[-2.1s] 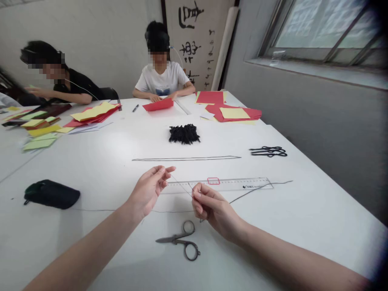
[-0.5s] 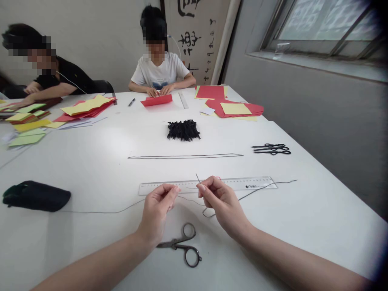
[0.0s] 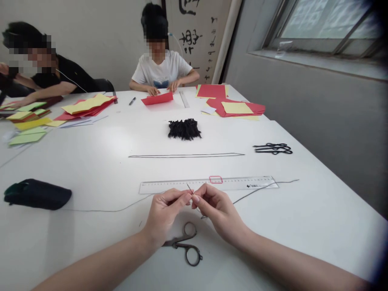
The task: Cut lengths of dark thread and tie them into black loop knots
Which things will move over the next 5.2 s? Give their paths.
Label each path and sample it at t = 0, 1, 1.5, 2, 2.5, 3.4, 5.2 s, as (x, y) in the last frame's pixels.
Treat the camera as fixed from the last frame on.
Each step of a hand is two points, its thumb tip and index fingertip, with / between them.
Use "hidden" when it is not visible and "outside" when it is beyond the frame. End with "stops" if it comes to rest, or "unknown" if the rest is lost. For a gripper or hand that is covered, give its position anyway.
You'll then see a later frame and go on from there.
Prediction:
single length of dark thread: (204, 217) (203, 217) (233, 202) (208, 215) (210, 216) (227, 174) (241, 191)
left hand: (190, 194)/(193, 201) (190, 193)/(191, 206) (191, 194)/(192, 206) (194, 195)/(188, 213) (203, 200)/(202, 207) (185, 185)/(181, 196) (183, 197)/(180, 203)
right hand: (192, 195)/(195, 203) (190, 198)/(194, 206) (190, 199)/(194, 207) (195, 191)/(191, 196) (199, 191)/(200, 199) (278, 146)/(284, 155) unknown

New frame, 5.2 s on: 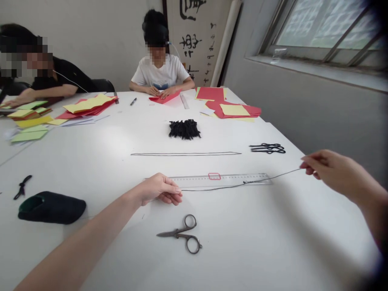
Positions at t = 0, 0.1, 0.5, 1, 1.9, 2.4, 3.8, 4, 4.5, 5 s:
small metal scissors: (182, 234) (182, 234) (182, 234) (173, 246) (175, 215) (176, 216) (181, 254) stops
single length of dark thread: (238, 185) (237, 186) (238, 186) (236, 186) (233, 186) (233, 186) (194, 170) (198, 162) (202, 169) (200, 173)
left hand: (184, 191)/(181, 196) (184, 192)/(181, 197) (183, 191)/(180, 197) (181, 189)/(180, 195) (179, 188)/(180, 194) (180, 188)/(179, 194) (155, 166)/(154, 169) (148, 161)/(146, 164) (151, 174)/(150, 176) (147, 184)/(147, 174)

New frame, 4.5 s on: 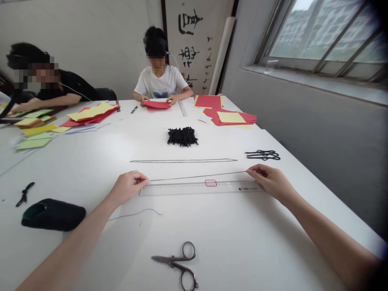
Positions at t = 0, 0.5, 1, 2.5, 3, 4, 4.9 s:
single length of dark thread: (198, 176) (196, 179) (197, 180) (203, 180) (200, 180) (180, 164) (182, 164)
left hand: (149, 181)/(148, 183) (145, 190)/(145, 181) (150, 191)/(146, 186) (150, 193)/(146, 185) (202, 168)/(203, 163) (130, 164)/(129, 162) (130, 162)/(131, 164)
right hand: (246, 169)/(249, 174) (245, 172)/(248, 177) (246, 173)/(249, 177) (264, 176)/(267, 181) (214, 156)/(213, 160) (230, 163)/(231, 166) (234, 164)/(233, 165)

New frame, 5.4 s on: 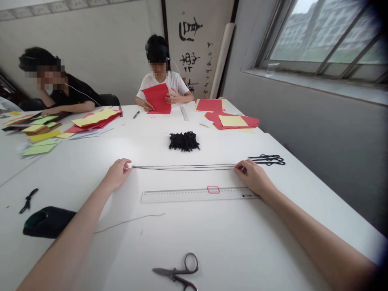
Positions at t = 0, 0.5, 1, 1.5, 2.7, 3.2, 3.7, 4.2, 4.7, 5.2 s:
bunch of dark thread strands: (183, 167) (185, 166) (181, 167) (165, 161) (175, 188) (188, 161) (177, 162) (186, 170) (186, 160) (200, 150)
left hand: (130, 168)/(131, 164) (132, 167)/(133, 168) (136, 158)/(138, 159) (135, 158)/(136, 160) (141, 136)/(157, 128) (185, 156)/(183, 172) (159, 140)/(158, 154) (184, 158)/(183, 171) (184, 155)/(177, 170) (189, 157)/(205, 167)
right hand: (236, 169)/(236, 171) (239, 165)/(238, 167) (212, 147)/(207, 138) (169, 162)/(173, 174) (196, 153)/(200, 171) (193, 156)/(197, 171) (207, 184)/(199, 184) (184, 167)/(182, 170) (191, 155)/(192, 163) (204, 142)/(205, 154)

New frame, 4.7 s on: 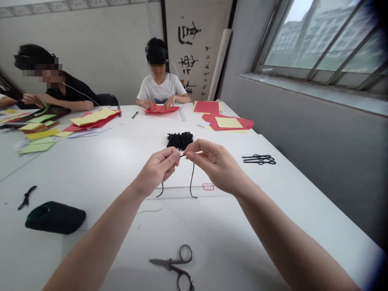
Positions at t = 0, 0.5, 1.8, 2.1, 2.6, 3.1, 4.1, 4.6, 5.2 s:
bunch of dark thread strands: (182, 156) (194, 147) (202, 154) (203, 155) (207, 160) (212, 162) (210, 169) (214, 176) (208, 176)
left hand: (181, 152)/(174, 166) (185, 154)/(200, 164) (196, 168)/(195, 178) (195, 168)/(195, 177) (199, 171)/(198, 183) (204, 175)/(201, 187) (212, 179)/(215, 181) (219, 190)/(221, 194) (201, 180)/(200, 186)
right hand: (187, 152)/(188, 159) (198, 139)/(199, 150) (221, 128)/(221, 131) (225, 126)/(225, 130) (226, 123)/(231, 130) (232, 118)/(239, 127) (221, 125)/(224, 137) (221, 127)/(226, 137) (215, 146)/(222, 150)

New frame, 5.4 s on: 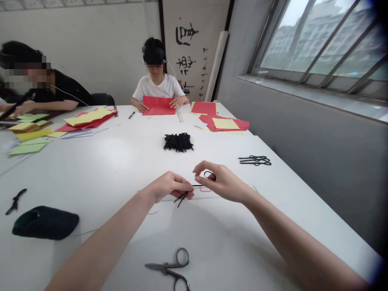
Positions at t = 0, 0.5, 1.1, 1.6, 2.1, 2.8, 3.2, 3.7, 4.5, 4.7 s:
bunch of dark thread strands: (198, 185) (189, 172) (193, 175) (193, 175) (189, 169) (191, 172) stops
left hand: (194, 186)/(193, 193) (190, 172)/(192, 176) (191, 177)/(195, 180) (192, 176)/(190, 179) (189, 167)/(188, 171) (190, 169)/(189, 173) (191, 170)/(191, 174) (191, 176)/(194, 178) (189, 174)/(190, 179) (189, 173)/(190, 178)

